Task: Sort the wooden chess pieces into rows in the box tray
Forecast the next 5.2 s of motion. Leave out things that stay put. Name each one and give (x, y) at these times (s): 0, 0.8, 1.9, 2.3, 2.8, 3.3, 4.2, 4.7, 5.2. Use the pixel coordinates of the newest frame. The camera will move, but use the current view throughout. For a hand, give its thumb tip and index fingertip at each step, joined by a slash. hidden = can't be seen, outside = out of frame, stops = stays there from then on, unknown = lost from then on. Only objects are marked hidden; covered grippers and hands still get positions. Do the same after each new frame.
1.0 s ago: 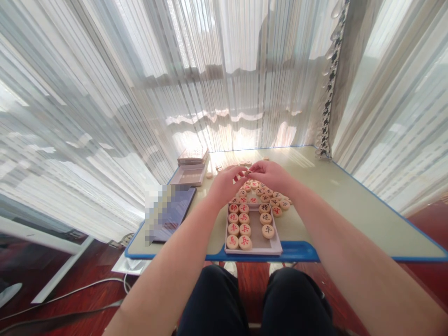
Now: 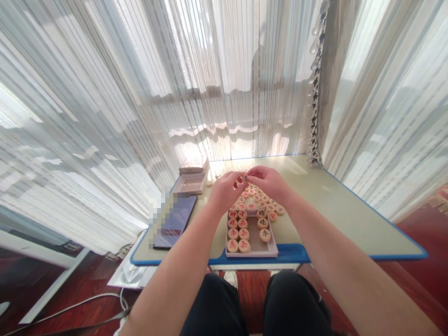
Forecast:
wooden chess piece with black 車 character: (245, 178) (277, 243) (269, 242) (269, 242) (270, 242) (267, 237) (268, 245) stops
left hand: (246, 184)/(245, 178) (275, 260)/(269, 244) (267, 259)/(269, 249) (271, 260)/(270, 246) (273, 263)/(270, 247) (275, 257)/(264, 238) (236, 244)/(242, 237) (216, 207)/(222, 220) (214, 207)/(219, 220)
right hand: (247, 178)/(247, 176) (283, 248)/(277, 237) (275, 247)/(272, 244) (277, 246)/(269, 241) (276, 249)/(270, 246) (275, 246)/(269, 234) (278, 243)/(273, 235) (297, 207)/(306, 232) (296, 205)/(307, 229)

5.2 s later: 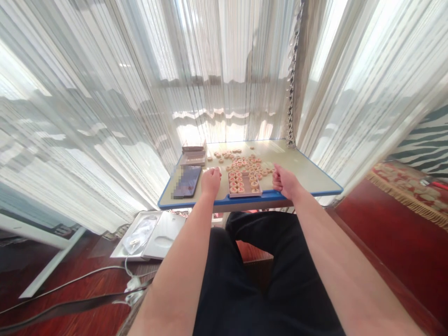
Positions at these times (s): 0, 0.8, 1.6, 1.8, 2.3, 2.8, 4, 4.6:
left hand: (217, 168)/(220, 178) (219, 173)/(222, 178) (220, 157)/(220, 166) (227, 140)/(227, 148) (232, 147)/(231, 152) (214, 155)/(214, 145) (221, 151)/(223, 147) (216, 158)/(222, 153)
right hand: (272, 162)/(278, 176) (274, 164)/(277, 171) (275, 161)/(273, 163) (263, 148)/(258, 149) (257, 149)/(256, 150) (252, 153)/(248, 153) (251, 156)/(247, 156) (226, 153)/(222, 151)

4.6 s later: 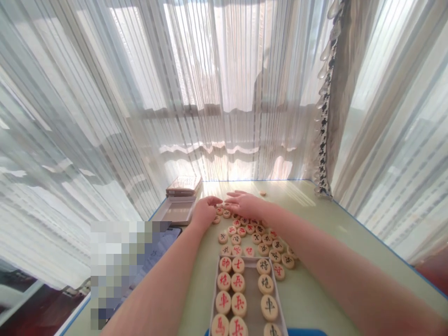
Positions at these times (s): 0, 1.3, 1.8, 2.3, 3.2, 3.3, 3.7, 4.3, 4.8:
left hand: (213, 211)/(222, 203) (217, 222)/(217, 219) (218, 228)/(220, 222) (226, 229)/(221, 229) (216, 226)/(219, 223) (216, 226)/(219, 224) (221, 227)/(221, 226) (227, 218)/(224, 218) (231, 216)/(227, 218)
right hand: (228, 208)/(223, 200) (241, 213)/(240, 209) (238, 210)/(235, 210) (236, 206)/(230, 205) (238, 205)/(234, 206) (238, 203)/(233, 207) (240, 202)/(233, 206) (240, 204)/(239, 200) (240, 198)/(244, 204)

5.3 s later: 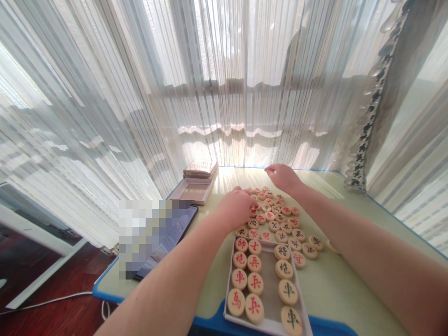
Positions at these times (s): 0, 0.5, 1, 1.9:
round wooden chess piece: (283, 182) (283, 182) (275, 175) (274, 174)
left hand: (251, 208)/(256, 211) (262, 209)/(261, 210) (261, 206)/(262, 198) (261, 210)/(255, 209)
right hand: (268, 170)/(265, 172) (273, 169)/(274, 171) (272, 168)/(270, 172) (272, 171)/(271, 173)

